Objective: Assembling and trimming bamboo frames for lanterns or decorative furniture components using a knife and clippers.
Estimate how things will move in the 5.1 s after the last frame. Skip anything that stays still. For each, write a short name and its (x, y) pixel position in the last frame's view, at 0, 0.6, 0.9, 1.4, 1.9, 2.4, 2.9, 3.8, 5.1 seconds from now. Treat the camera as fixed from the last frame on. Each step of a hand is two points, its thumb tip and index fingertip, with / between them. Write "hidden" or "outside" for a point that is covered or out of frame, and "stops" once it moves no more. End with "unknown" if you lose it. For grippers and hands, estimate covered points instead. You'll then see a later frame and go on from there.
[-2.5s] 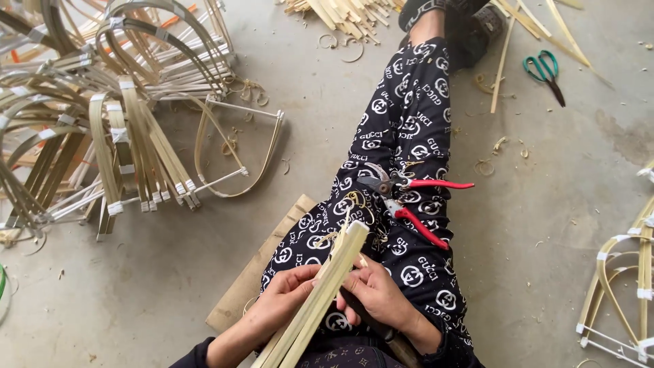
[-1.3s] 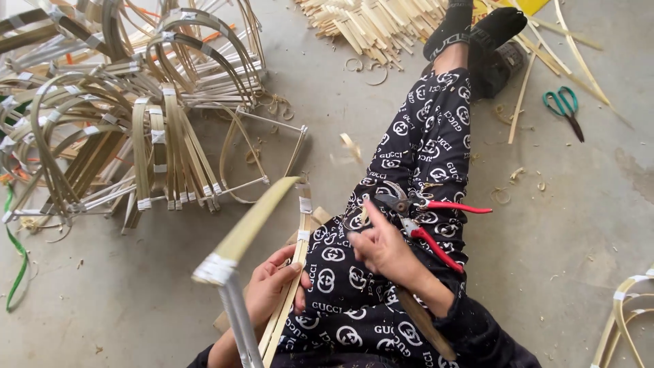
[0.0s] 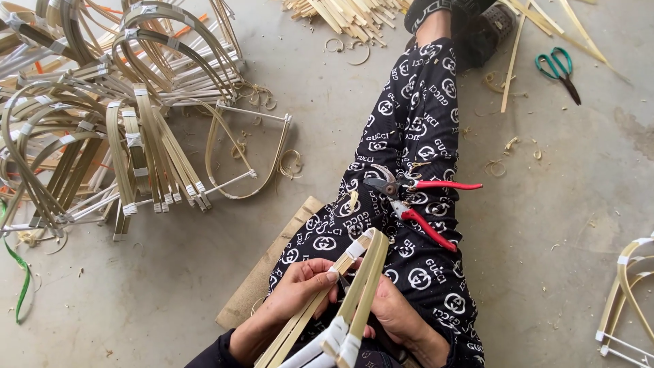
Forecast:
knife with dark blade and wooden handle: (393, 348) (346, 312) (344, 302) (344, 301) (346, 302) (345, 301) (345, 301) (351, 313) (341, 312)
left hand: (334, 273)/(342, 275) (318, 301)/(330, 301) (326, 288)/(337, 288) (328, 286)/(340, 284) (329, 285)/(341, 282) (329, 288)/(342, 285) (329, 289)/(341, 284) (322, 302)/(335, 292) (326, 299)/(340, 289)
right hand: (352, 287)/(347, 266) (344, 305)/(334, 292) (342, 301)/(338, 273) (345, 302)/(339, 273) (346, 302)/(338, 277) (344, 301)/(337, 273) (348, 301)/(340, 276) (348, 302)/(339, 281) (346, 313)/(342, 277)

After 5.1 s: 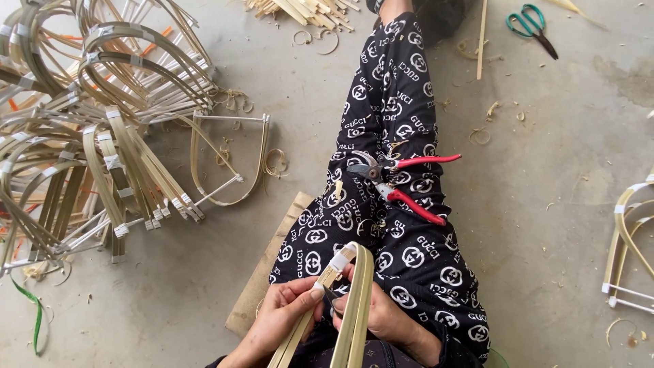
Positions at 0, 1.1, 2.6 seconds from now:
U-shaped bamboo frame: (332, 294) (343, 292) (333, 223)
knife with dark blade and wooden handle: (335, 303) (351, 305) (421, 304)
left hand: (318, 292)/(332, 280) (324, 285)/(337, 276) (316, 294)/(328, 268)
right hand: (339, 303)/(333, 269) (346, 295)/(337, 270) (362, 225)/(345, 210)

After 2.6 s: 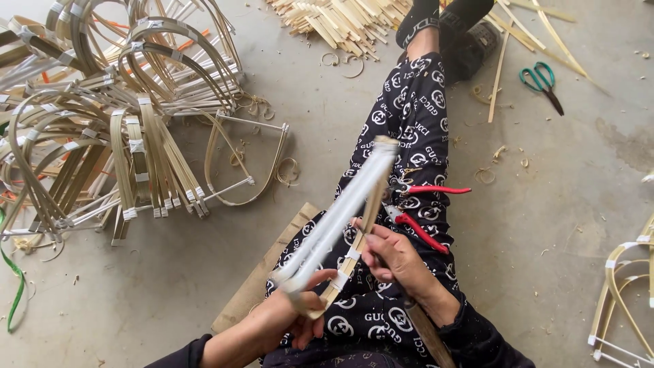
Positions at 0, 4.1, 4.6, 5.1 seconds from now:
U-shaped bamboo frame: (245, 158) hidden hidden (351, 229)
red-handled pruning shears: (407, 204) hidden (406, 195) (464, 229)

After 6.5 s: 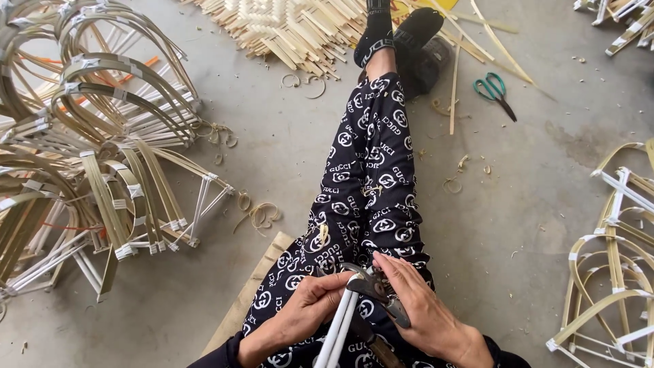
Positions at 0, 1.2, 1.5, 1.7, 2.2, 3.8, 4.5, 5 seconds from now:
U-shaped bamboo frame: (338, 322) (352, 300) (354, 300) (373, 305) (348, 253) hidden hidden hidden
U-shaped bamboo frame: (192, 189) (192, 189) (192, 189) (192, 189) (192, 189) (166, 189) (136, 221) (214, 105)
tangled bunch of bamboo frames: (128, 202) (128, 202) (128, 202) (128, 202) (128, 202) (128, 202) (101, 286) (212, 223)
red-handled pruning shears: (380, 291) (389, 244) (485, 231) (394, 257) (365, 253) stops
left hand: (349, 289)/(368, 278) (358, 262)/(363, 238) (342, 251)/(358, 234) (352, 259)/(369, 245) (275, 206)/(286, 185) (193, 164)/(202, 148) (41, 155)/(34, 137) (168, 136)/(149, 108)
right hand: (376, 308)/(380, 251) (356, 268)/(354, 256) (441, 243)/(460, 203) (388, 273)/(395, 235) (425, 259)/(391, 241) (407, 242)/(407, 220) (373, 287)/(367, 231) (370, 285)/(364, 239)

